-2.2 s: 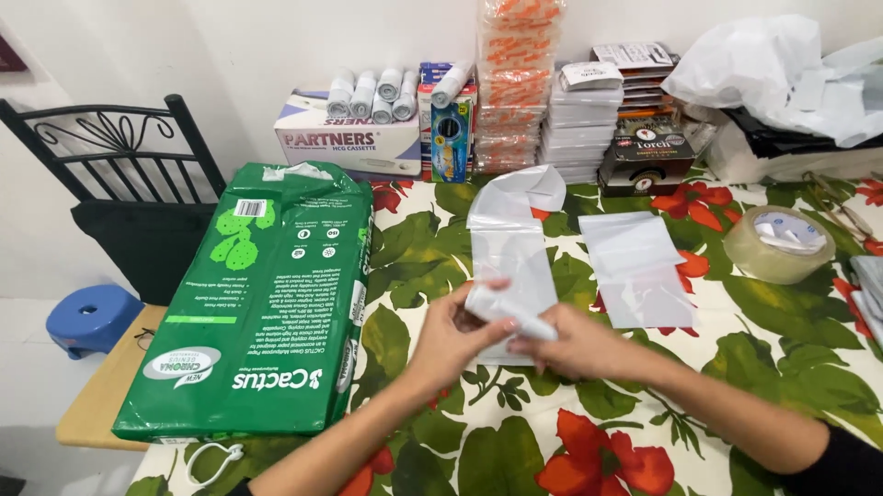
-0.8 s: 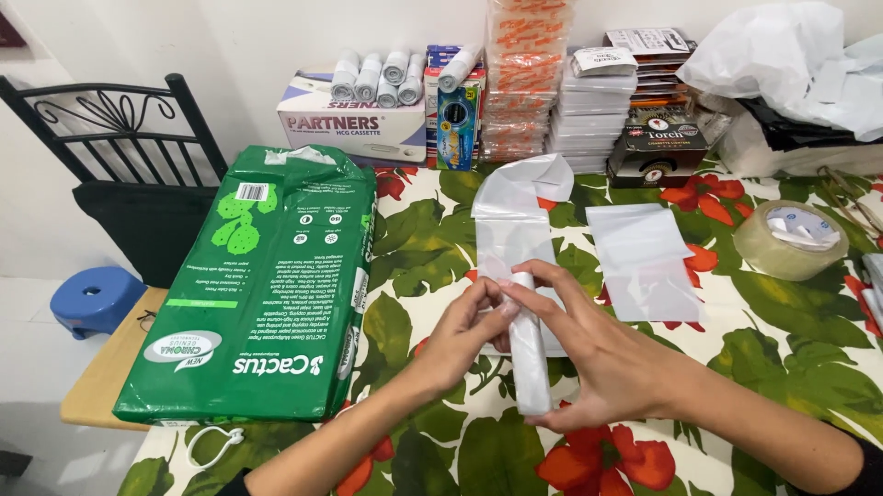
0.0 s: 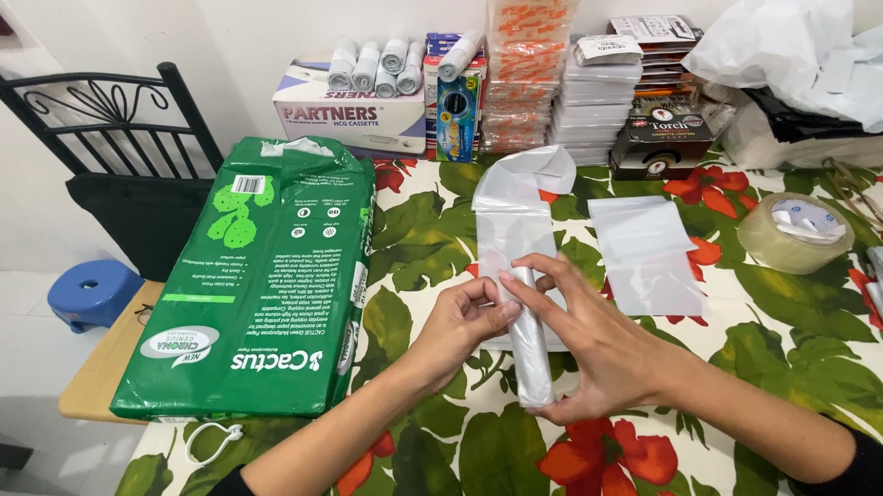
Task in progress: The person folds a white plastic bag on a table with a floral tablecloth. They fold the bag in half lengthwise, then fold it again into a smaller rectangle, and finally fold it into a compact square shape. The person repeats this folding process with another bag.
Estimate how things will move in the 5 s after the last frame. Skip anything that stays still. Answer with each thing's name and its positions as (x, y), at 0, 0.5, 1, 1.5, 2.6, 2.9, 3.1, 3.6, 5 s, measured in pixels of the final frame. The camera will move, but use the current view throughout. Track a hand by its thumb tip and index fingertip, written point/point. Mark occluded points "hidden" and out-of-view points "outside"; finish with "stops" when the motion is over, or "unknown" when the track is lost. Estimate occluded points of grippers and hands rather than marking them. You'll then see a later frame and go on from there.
roll of white plastic bags: (528, 340) (520, 320) (529, 310) (530, 318) (530, 324) (528, 325) (529, 328) (540, 330) (517, 324)
long folded white plastic bag strip: (515, 237) (515, 237) (515, 237) (515, 237) (515, 237) (515, 237) (515, 237) (534, 254) (532, 242)
left hand: (516, 308)/(502, 313) (513, 306)/(486, 268) (508, 317)/(513, 291) (492, 312)/(516, 318) (503, 318)/(504, 310) (504, 317)/(504, 309) (504, 317)/(505, 312) (510, 358)/(521, 338) (503, 318)/(515, 317)
right hand: (528, 411)/(504, 278) (538, 389)/(520, 254) (537, 341)/(533, 346) (536, 305)/(565, 338) (547, 327)/(549, 317) (547, 330)/(551, 321) (548, 333)/(552, 324) (549, 333)/(555, 326) (542, 341)/(533, 334)

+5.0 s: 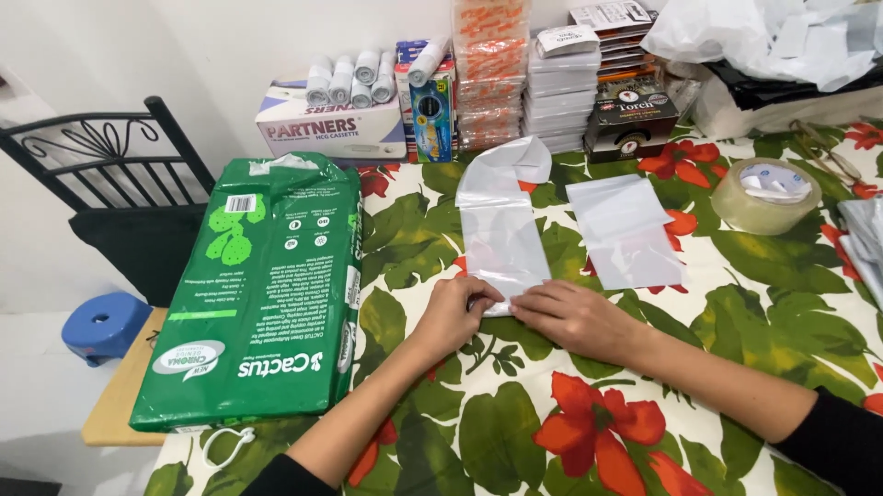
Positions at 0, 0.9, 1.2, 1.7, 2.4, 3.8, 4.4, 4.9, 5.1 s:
roll of white plastic bags: (502, 307) (516, 297) (516, 292) (517, 299) (521, 297) (521, 293) (504, 296) (507, 297) (516, 297)
left hand: (489, 303)/(500, 301) (498, 304)/(499, 296) (492, 299)/(497, 293) (487, 300)/(494, 291) (482, 298)/(510, 285) (479, 299)/(511, 289) (475, 302)/(479, 276) (495, 324)/(477, 296) (525, 339)/(503, 286)
right hand: (526, 321)/(518, 314) (532, 298)/(532, 290) (532, 296)/(531, 287) (541, 300)/(537, 288) (543, 292)/(545, 292) (544, 287)/(542, 285) (536, 302)/(535, 300) stops

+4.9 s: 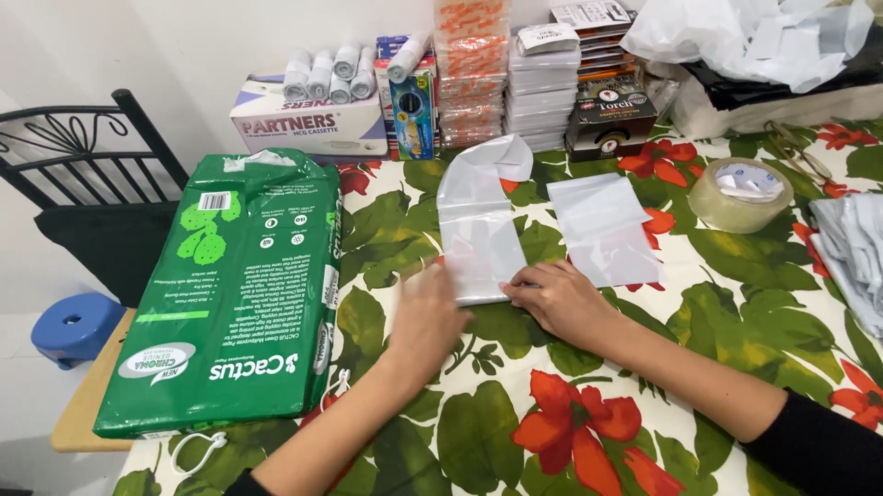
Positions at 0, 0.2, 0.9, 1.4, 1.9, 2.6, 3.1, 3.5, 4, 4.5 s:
roll of white plastic bags: (486, 295) (495, 294) (497, 298) (496, 296) (495, 300) (503, 359) (501, 370) (508, 371) (507, 333) (474, 273)
long folded white plastic bag strip: (479, 220) (480, 220) (485, 218) (483, 217) (484, 219) (494, 239) (492, 244) (494, 246) (496, 239) (492, 228)
left hand: (473, 322)/(456, 294) (503, 337)/(482, 283) (460, 304)/(480, 293) (467, 317)/(480, 296) (476, 315)/(481, 297) (487, 332)/(490, 325) (493, 342)/(484, 341) (487, 358)/(490, 348) (491, 330)/(492, 318) (476, 286)/(466, 270)
right hand: (514, 298)/(514, 298) (515, 298)/(514, 297) (518, 299)/(514, 291) (519, 292)/(517, 286) (514, 308)/(511, 299) (523, 435)/(459, 309) (530, 441)/(462, 330) (533, 448)/(465, 331) (517, 394)/(482, 282) (600, 297)/(602, 296)

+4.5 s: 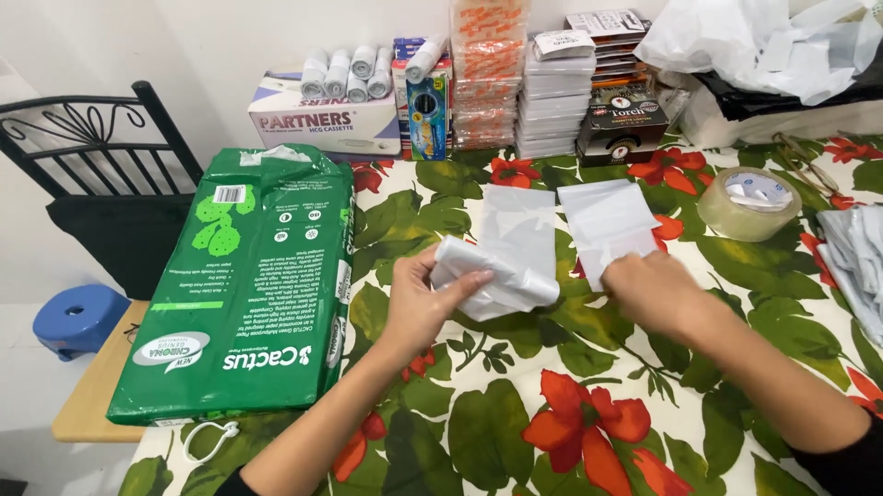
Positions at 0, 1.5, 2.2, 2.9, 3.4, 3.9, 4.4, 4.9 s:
roll of white plastic bags: (498, 271) (495, 267) (523, 297) (527, 299) (537, 339) (530, 343) (536, 342) (549, 343)
long folded white plastic bag strip: (517, 227) (520, 227) (519, 226) (522, 237) (526, 246) (523, 253) (522, 255) (529, 252)
left hand: (500, 285)/(489, 269) (494, 276)/(484, 271) (523, 299)/(507, 295) (514, 336)/(499, 265) (545, 370)/(505, 331) (509, 360)/(492, 337) (506, 359)/(489, 343) (541, 350)/(521, 340)
right hand: (615, 301)/(617, 301) (579, 272)/(550, 260) (586, 269)/(537, 242) (540, 306)/(540, 299) (556, 346)/(564, 329) (571, 333)/(567, 327) (618, 316)/(634, 325) (591, 339)/(570, 325)

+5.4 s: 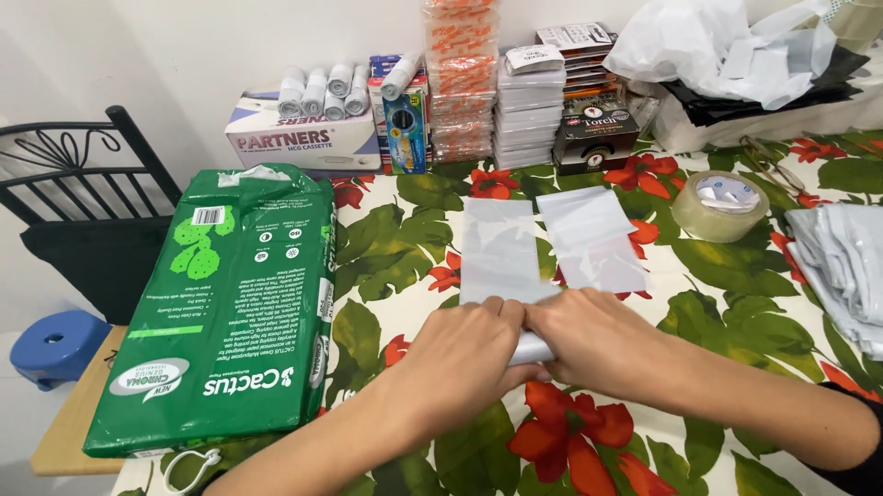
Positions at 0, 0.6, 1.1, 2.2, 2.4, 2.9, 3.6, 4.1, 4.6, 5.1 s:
roll of white plastic bags: (527, 347) (522, 335) (509, 337) (539, 348) (536, 351) (525, 363) (541, 359) (540, 353) (546, 355) (514, 303)
long folded white plastic bag strip: (499, 259) (502, 265) (486, 265) (489, 314) (490, 316) (470, 358) (475, 369) (470, 363) (491, 373) (473, 340)
left hand: (545, 372)/(509, 325) (499, 351)/(480, 340) (492, 355)/(472, 349) (508, 289)/(515, 286) (510, 287)/(514, 291) (504, 327)/(514, 314) (496, 346)/(508, 333) (500, 337)/(513, 327) (502, 345)/(518, 334) (489, 307)/(494, 307)
right hand: (551, 361)/(542, 335) (579, 327)/(570, 316) (531, 352)/(534, 321) (569, 448)/(501, 279) (565, 437)/(495, 283) (568, 439)/(475, 307) (582, 432)/(481, 306) (580, 425)/(485, 305) (590, 427)/(487, 300) (535, 334)/(486, 310)

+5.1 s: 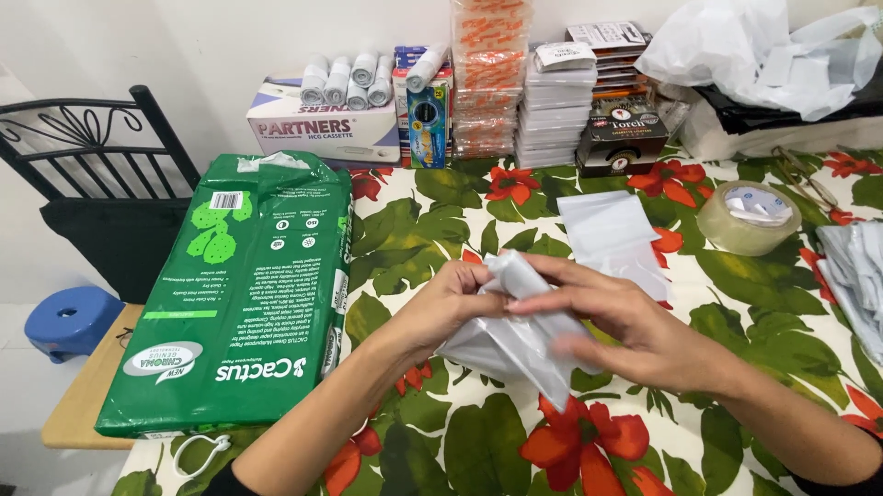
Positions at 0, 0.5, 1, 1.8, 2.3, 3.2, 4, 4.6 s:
roll of white plastic bags: (541, 311) (540, 281) (529, 267) (505, 237) (527, 286) (521, 394) (513, 362) (508, 358)
long folded white plastic bag strip: (497, 347) (513, 348) (501, 335) (496, 310) (500, 346) (506, 287) (492, 268) (488, 250)
left hand: (512, 313)/(517, 314) (506, 309)/(501, 272) (499, 270)/(489, 281) (472, 241)/(465, 259) (481, 275)/(513, 246) (492, 195)/(480, 194) (468, 186)/(457, 181) (495, 289)/(503, 286)
right hand: (567, 347)/(513, 318) (555, 289)/(538, 281) (652, 267)/(650, 263) (541, 362)/(531, 349) (549, 279)/(544, 291) (512, 400)/(521, 376) (515, 362)/(503, 358) (514, 353)/(508, 353)

